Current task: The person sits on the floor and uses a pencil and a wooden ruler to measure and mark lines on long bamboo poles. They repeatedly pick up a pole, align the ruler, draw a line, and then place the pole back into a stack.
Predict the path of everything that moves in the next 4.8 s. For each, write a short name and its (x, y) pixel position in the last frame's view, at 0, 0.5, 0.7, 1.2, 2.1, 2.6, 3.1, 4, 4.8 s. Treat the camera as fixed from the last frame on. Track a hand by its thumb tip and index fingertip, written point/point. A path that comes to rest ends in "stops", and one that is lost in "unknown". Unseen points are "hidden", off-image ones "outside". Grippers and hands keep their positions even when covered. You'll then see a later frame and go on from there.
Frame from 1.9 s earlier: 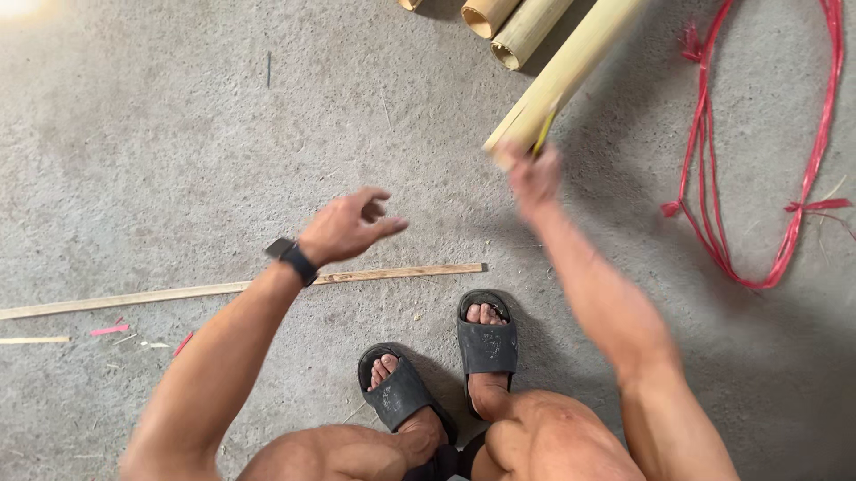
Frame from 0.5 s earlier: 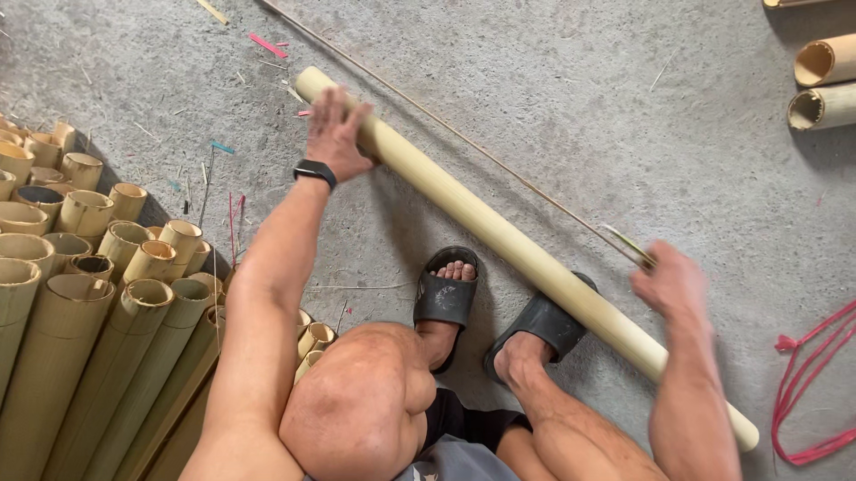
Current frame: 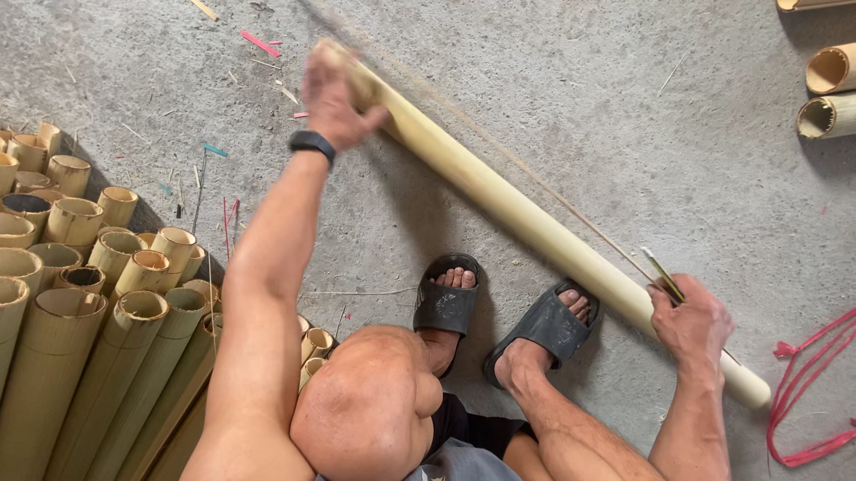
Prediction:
yellow pencil: (663, 274) (767, 317) (832, 376) (658, 282) (622, 312) (621, 312) (581, 289) (576, 263) (660, 281)
long flat wooden ruler strip: (515, 163) (821, 225) (825, 367) (575, 128) (456, 192) (441, 170) (439, 160) (481, 162) (438, 121)
pale yellow bamboo pole: (535, 224) (551, 195) (620, 67) (465, 118) (446, 200) (437, 194) (444, 199) (462, 199) (393, 124)
left hand: (383, 114)/(354, 56) (537, 208)/(550, 185) (610, 94)/(611, 50) (499, 134)/(485, 127) (330, 78)/(280, 62) (286, 57)/(231, 20) (289, 55)/(243, 25) (461, 190)/(472, 140) (424, 173)/(456, 150)
right hand: (654, 289)/(661, 292) (712, 308)/(733, 297) (789, 330)/(826, 321) (639, 284)/(654, 265) (614, 315)/(620, 296) (608, 313)/(613, 296) (577, 291)/(577, 274) (567, 272)/(571, 259) (631, 259)/(613, 266)

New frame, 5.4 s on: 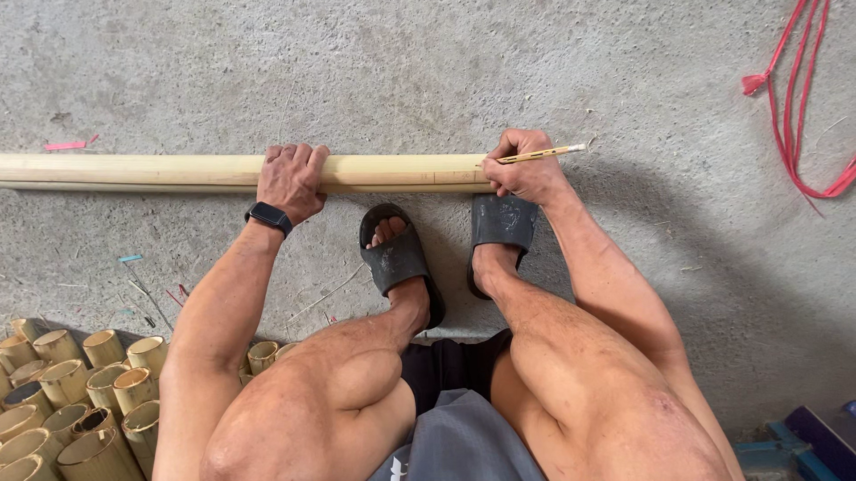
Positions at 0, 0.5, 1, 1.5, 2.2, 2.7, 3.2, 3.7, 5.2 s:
yellow pencil: (532, 156) (539, 156) (550, 165) (549, 174) (537, 147) stops
long flat wooden ruler strip: (241, 166) (237, 170) (235, 157) (256, 119) stops
pale yellow bamboo pole: (241, 180) (238, 183) (237, 174) (240, 160) (248, 167) (250, 166) (250, 160) (248, 167) (251, 158)
left hand: (317, 192)/(323, 152) (341, 202)/(330, 158) (418, 196)/(411, 158) (416, 155)/(408, 141) (421, 188)/(420, 149) (418, 187)/(419, 152) (421, 186)/(411, 152) stops

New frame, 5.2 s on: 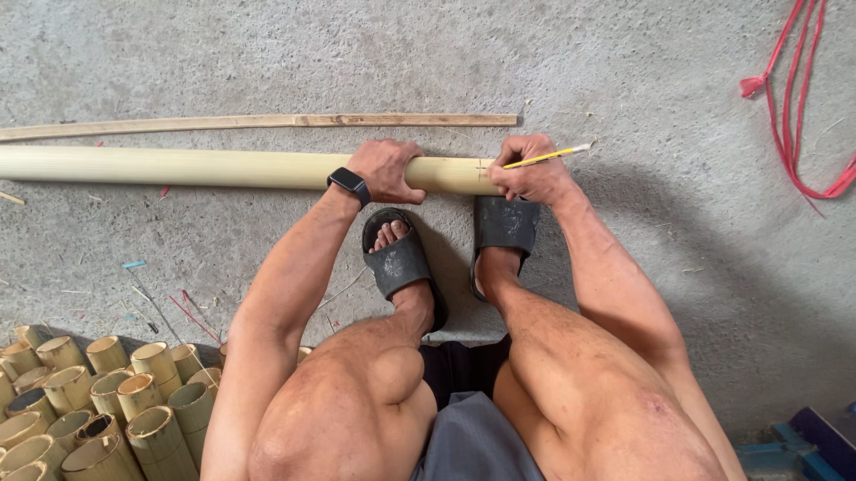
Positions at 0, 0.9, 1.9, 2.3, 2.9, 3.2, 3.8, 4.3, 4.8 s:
yellow pencil: (539, 159) (536, 157) (530, 186) (549, 180) outside outside (473, 212) (514, 161) (539, 118)
pale yellow bamboo pole: (254, 168) (242, 163) outside outside hidden hidden hidden hidden hidden
pale greenish bamboo pole: hidden hidden hidden hidden outside outside (560, 29) (370, 71) (191, 178)
left hand: (420, 193)/(413, 159) (427, 189)/(420, 152) outside outside (318, 158)/(319, 124) (401, 144)/(406, 113) (499, 132)/(490, 115) (345, 234)/(311, 182) (77, 189)/(91, 147)
right hand: (492, 171)/(502, 175) (486, 168)/(497, 171) (478, 172)/(489, 178) (506, 161)/(502, 169) outside outside (462, 217)/(476, 218) (497, 160)/(502, 179) (519, 113)/(525, 118)

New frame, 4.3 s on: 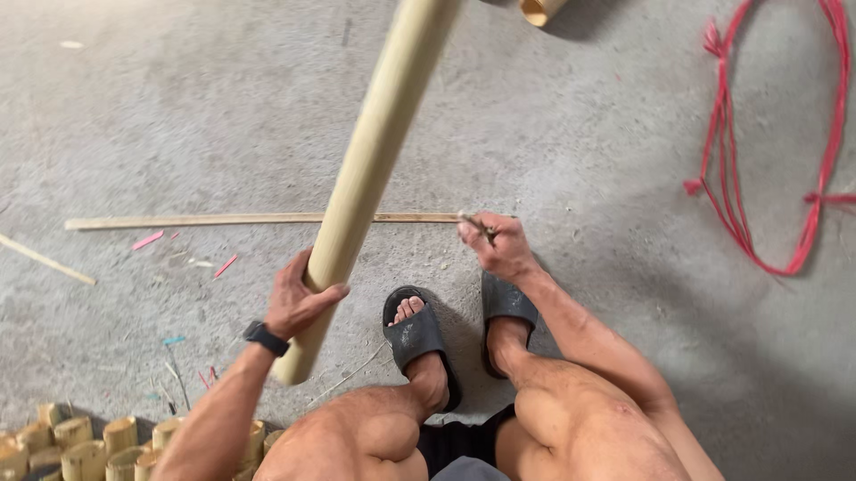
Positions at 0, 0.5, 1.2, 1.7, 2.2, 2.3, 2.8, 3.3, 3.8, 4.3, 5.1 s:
yellow pencil: (477, 227) (483, 187) (433, 228) (520, 225) (562, 231) (568, 234) (518, 252) (520, 258) (504, 264) (496, 255) (535, 232)
long flat wooden ruler strip: (281, 218) (282, 221) (284, 226) (369, 233) (402, 252) (407, 256) (415, 257) (412, 264) (419, 266) (403, 259) (272, 256)
pale greenish bamboo pole: (368, 167) (236, 229) (412, 292) (424, 269) (398, 267) (402, 270) (410, 273) (409, 280) (415, 282) (410, 267) (272, 265)
left hand: (344, 290)/(320, 251) (161, 232)/(171, 211) (371, 276)/(392, 289) (264, 278)/(219, 319) (193, 270)/(154, 285) (195, 276)/(151, 290) (201, 274)/(158, 285) (200, 276)/(165, 285) (202, 273)/(162, 284) (468, 271)/(462, 242) (314, 279)/(320, 246)
right hand: (463, 226)/(470, 242) (467, 184)/(474, 189) (449, 230)/(448, 215) (523, 241)/(520, 222) (554, 247)/(557, 230) (561, 247)/(562, 232) (518, 262)/(515, 244) (515, 263)/(511, 252) (502, 269)/(499, 257) (498, 264)/(493, 250) (490, 239)/(492, 242)

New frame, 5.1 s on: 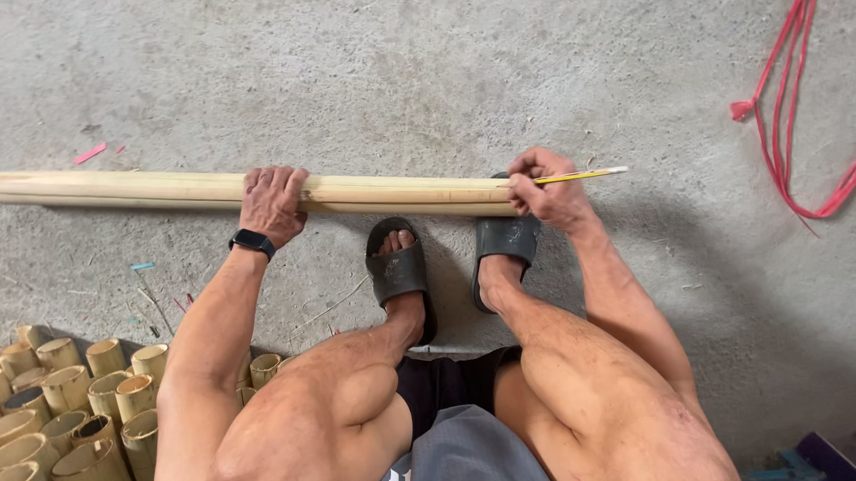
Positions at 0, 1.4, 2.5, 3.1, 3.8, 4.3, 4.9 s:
yellow pencil: (567, 176) (538, 165) (541, 170) stops
long flat wooden ruler strip: (247, 184) (243, 183) (264, 155) stops
pale greenish bamboo pole: (247, 198) (242, 198) (264, 198) (263, 196) stops
left hand: (300, 211)/(304, 173) (300, 211)/(302, 172) (427, 212)/(432, 175) (427, 214)/(429, 170) (430, 214)/(429, 173) stops
right hand: (512, 181)/(513, 184) (494, 184)/(505, 184) (492, 179)/(502, 180) (494, 176)/(503, 179) (497, 186)/(508, 188) stops

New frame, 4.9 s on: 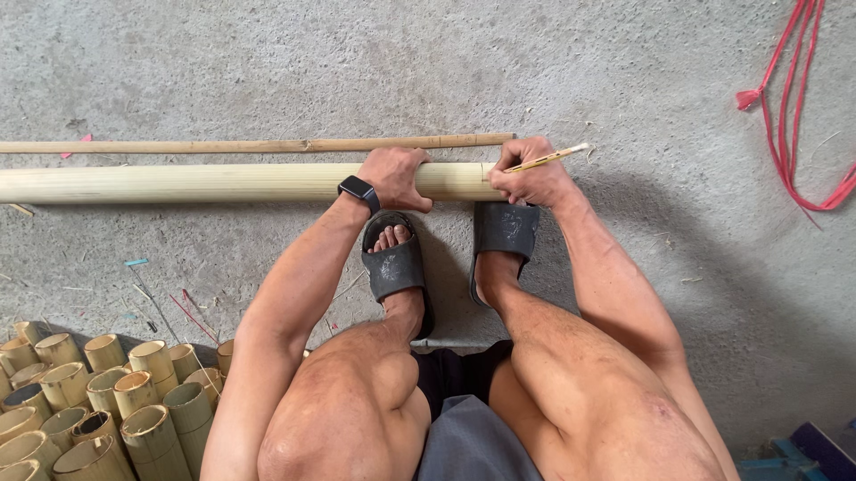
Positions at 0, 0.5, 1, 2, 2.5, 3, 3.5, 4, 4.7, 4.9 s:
yellow pencil: (540, 160) (541, 160) (543, 163) (519, 166) (476, 182) (487, 195) (516, 184) (505, 187) (501, 246) (522, 255)
pale greenish bamboo pole: (254, 182) (253, 181) (253, 177) (48, 304) outside outside outside outside hidden hidden
left hand: (429, 203)/(423, 161) (427, 205)/(424, 160) (429, 206)/(426, 157) (349, 220)/(317, 166) (58, 439)/outside outside (64, 472)/(12, 458) (26, 379)/outside outside outside
right hand: (494, 174)/(502, 177) (492, 173)/(502, 176) (493, 173)/(503, 176) (464, 141)/(472, 147) (425, 185)/(434, 186) (438, 198)/(448, 199) (468, 190)/(478, 188) (448, 193)/(461, 190) (456, 226)/(465, 226) (483, 226)/(493, 228)

